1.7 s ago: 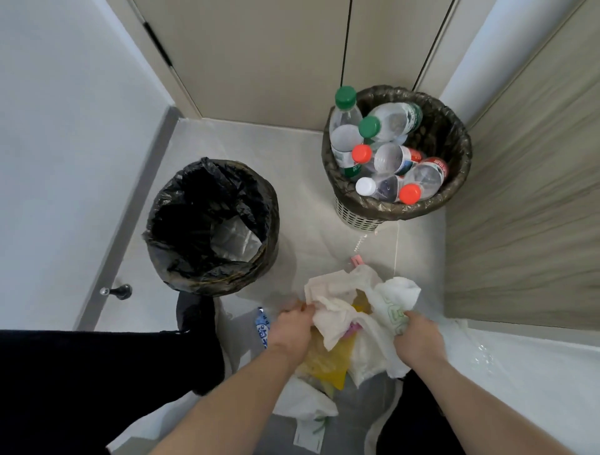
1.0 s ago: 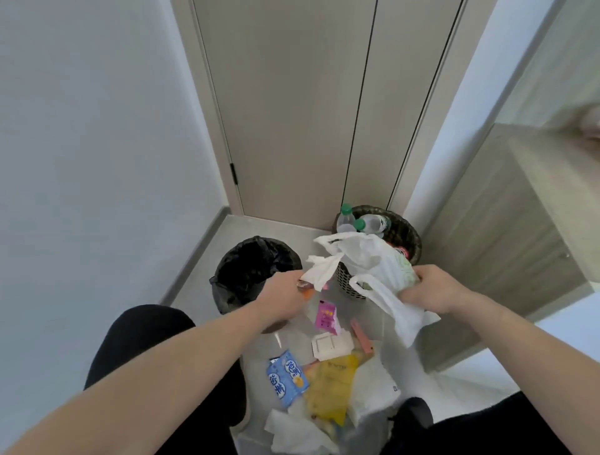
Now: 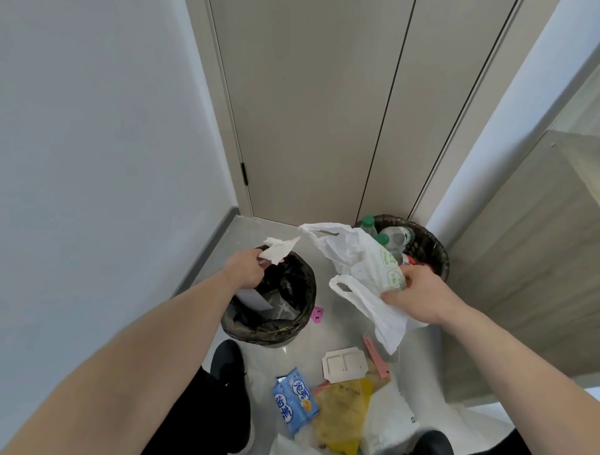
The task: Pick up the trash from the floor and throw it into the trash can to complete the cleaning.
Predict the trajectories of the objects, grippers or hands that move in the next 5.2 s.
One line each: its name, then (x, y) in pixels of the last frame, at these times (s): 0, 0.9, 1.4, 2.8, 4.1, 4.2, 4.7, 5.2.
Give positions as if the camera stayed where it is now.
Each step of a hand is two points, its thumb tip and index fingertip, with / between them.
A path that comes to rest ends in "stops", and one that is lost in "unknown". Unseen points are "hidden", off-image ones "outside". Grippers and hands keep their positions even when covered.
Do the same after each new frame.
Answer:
white plastic bag: (366, 272) (285, 232) (273, 279) (275, 271) stops
bunch of tissue and orange wrappers: (276, 253) (275, 294) stops
blue snack wrapper with tissue: (294, 400) (294, 400) (294, 400) (294, 400) (298, 394) (298, 394) (297, 393) (311, 440)
bunch of yellow, clear and white pouches: (343, 414) (343, 414) (343, 414) (343, 414) (345, 408) (345, 409) (341, 409) (377, 415)
left hand: (264, 267)/(266, 264) (225, 276)/(232, 266) (221, 281)/(225, 273) (296, 360)/(293, 336) (309, 403)/(290, 400) (309, 400)/(290, 397) (298, 401)/(293, 399) (308, 440)/(300, 443)
right hand: (384, 296)/(383, 287) (283, 257)/(286, 247) (283, 278)/(293, 272) (418, 352)/(403, 329) (355, 408)/(376, 402) (356, 409)/(376, 404) (362, 413)/(359, 420) (397, 418)/(399, 431)

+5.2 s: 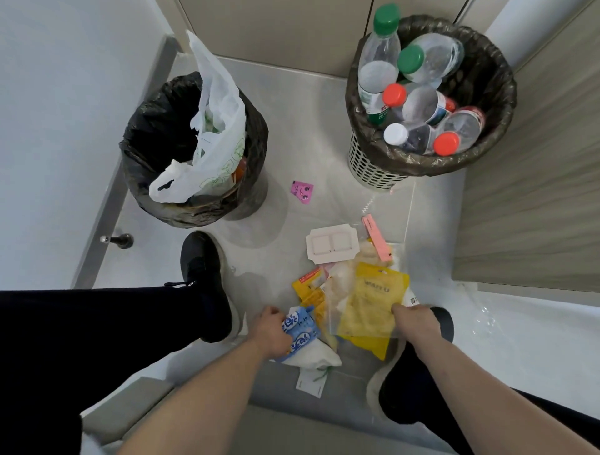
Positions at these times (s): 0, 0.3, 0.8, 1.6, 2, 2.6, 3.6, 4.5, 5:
blue snack wrapper with tissue: (299, 330) (303, 330) (299, 330) (259, 242) (145, 130) (85, 60) (161, 135) (127, 155) hidden
bunch of yellow, clear and white pouches: (373, 305) (367, 304) (367, 308) (412, 293) (427, 215) (343, 178) (297, 162) (198, 130) (193, 148)
left hand: (294, 334)/(288, 332) (306, 345)/(285, 322) (293, 347)/(285, 340) (249, 278)/(232, 237) (163, 173)/(162, 145) (104, 74)/(94, 59) (142, 137)/(120, 140) (48, 125)/(77, 114) (94, 132)/(122, 120)
right hand: (398, 309)/(398, 320) (368, 296)/(406, 312) (373, 313)/(382, 315) (438, 297)/(449, 290) (470, 201)/(469, 179) (367, 137)/(376, 125) (307, 121)/(313, 109) (205, 121)/(212, 119) (189, 147)/(232, 139)

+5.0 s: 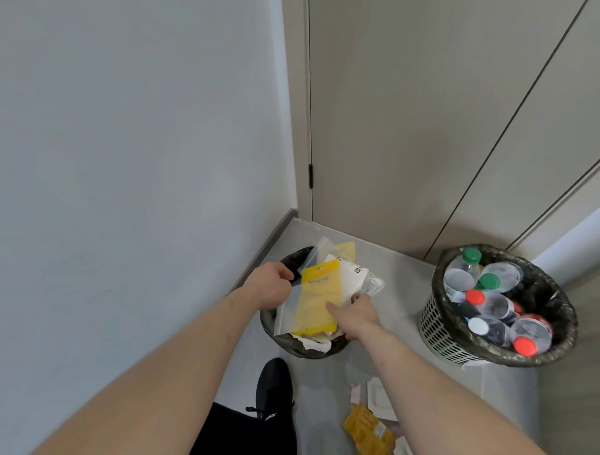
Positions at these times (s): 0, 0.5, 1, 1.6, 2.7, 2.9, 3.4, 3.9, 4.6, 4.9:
orange-yellow wrapper with white card: (368, 431) (368, 431) (368, 431) (368, 431) outside outside outside (368, 444) (382, 417) (381, 383)
left hand: (279, 282)/(292, 276) (323, 317)/(334, 306) outside/(400, 428) (382, 432)/(378, 409) outside/(381, 404) outside/(374, 403) outside/(370, 406) (384, 453)/(362, 414) (385, 421)/(381, 394) (376, 390)/(385, 359)
right hand: (327, 301)/(350, 299) (433, 330)/(442, 313) outside/(527, 448) outside (441, 452)/outside (438, 445)/(468, 444) outside/(461, 451) outside outside outside/(541, 452)

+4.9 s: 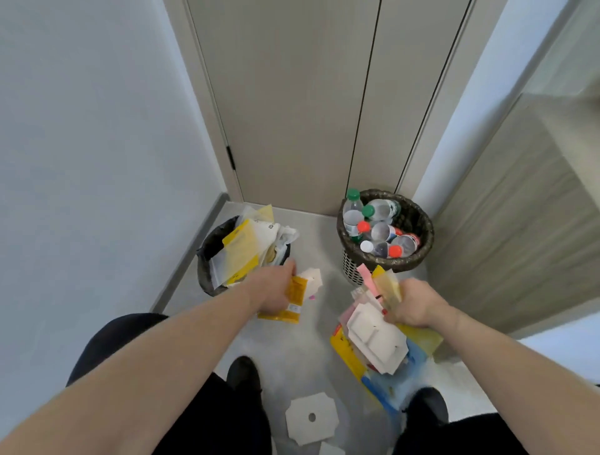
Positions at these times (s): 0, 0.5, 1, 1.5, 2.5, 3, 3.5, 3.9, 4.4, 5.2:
orange-yellow wrapper with white card: (292, 296) (243, 251) (240, 243) (227, 263) hidden hidden hidden hidden hidden hidden
stack of colorful packaging with white tray: (378, 340) (358, 301) (337, 283) (287, 243) (251, 257) (252, 259) (252, 264) (241, 248) (255, 257) (255, 257)
white notched card with hole: (311, 417) (311, 417) (311, 417) (311, 417) (311, 417) (311, 417) (311, 417) (311, 417) (311, 417) (321, 410)
white rectangular card: (331, 449) (331, 449) (331, 449) (331, 449) (331, 449) (331, 449) (331, 449) (331, 449) (331, 449) outside
left hand: (285, 297)/(291, 275) (240, 249)/(230, 233) (228, 244)/(223, 240) (205, 237)/(206, 225) (236, 268)/(233, 253) (262, 273)/(254, 252) (253, 267)/(247, 262) (275, 261)/(278, 258) (313, 385)/(310, 374) (311, 434)/(315, 421)
right hand: (382, 318)/(393, 305) (364, 281)/(377, 264) (345, 263)/(351, 250) (303, 226)/(312, 215) (262, 245)/(297, 233) (278, 240)/(294, 223) (325, 260)/(328, 245) (353, 313)/(353, 296) (365, 439)/(370, 421) outside

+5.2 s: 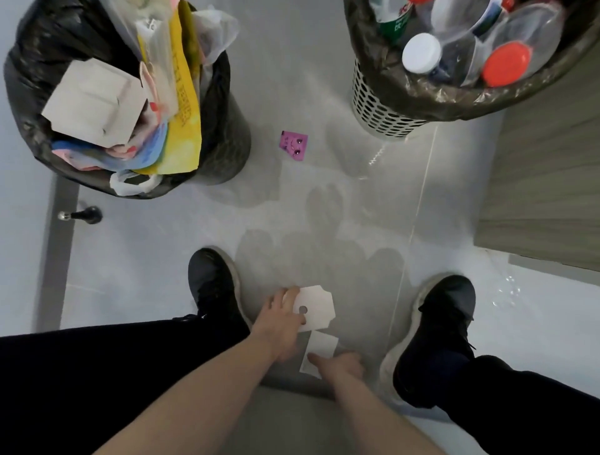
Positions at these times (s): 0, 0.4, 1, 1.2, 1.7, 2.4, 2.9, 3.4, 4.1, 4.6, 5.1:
small magenta wrapper: (293, 144) (293, 144) (293, 144) (293, 144) (293, 144) hidden hidden (27, 130) hidden hidden hidden
white notched card with hole: (310, 309) (301, 292) (292, 234) (292, 221) (306, 207) (303, 204) (282, 184) (36, 135) (46, 88) (31, 84) (31, 84)
white rectangular card: (319, 354) (330, 348) (372, 227) (384, 221) (381, 225) (381, 217) (402, 201) (259, 158) (131, 57) (99, 99) (99, 99)
left hand: (297, 335)/(304, 315) (296, 314)/(296, 293) (289, 230)/(279, 223) (309, 193)/(294, 170) (308, 213)/(301, 186) (303, 202)/(289, 174) (276, 174)/(283, 135) outside outside (45, 210)/(72, 227) (71, 224)/(93, 200)
right hand: (307, 350)/(350, 360) (324, 342)/(345, 345) (373, 226)/(379, 217) (387, 218)/(393, 208) (383, 222)/(388, 213) (385, 219)/(384, 206) (407, 178)/(405, 184) (290, 52)/(310, 62) (146, 32)/(144, 19) (148, 81)/(160, 60) (189, 97)/(203, 79)

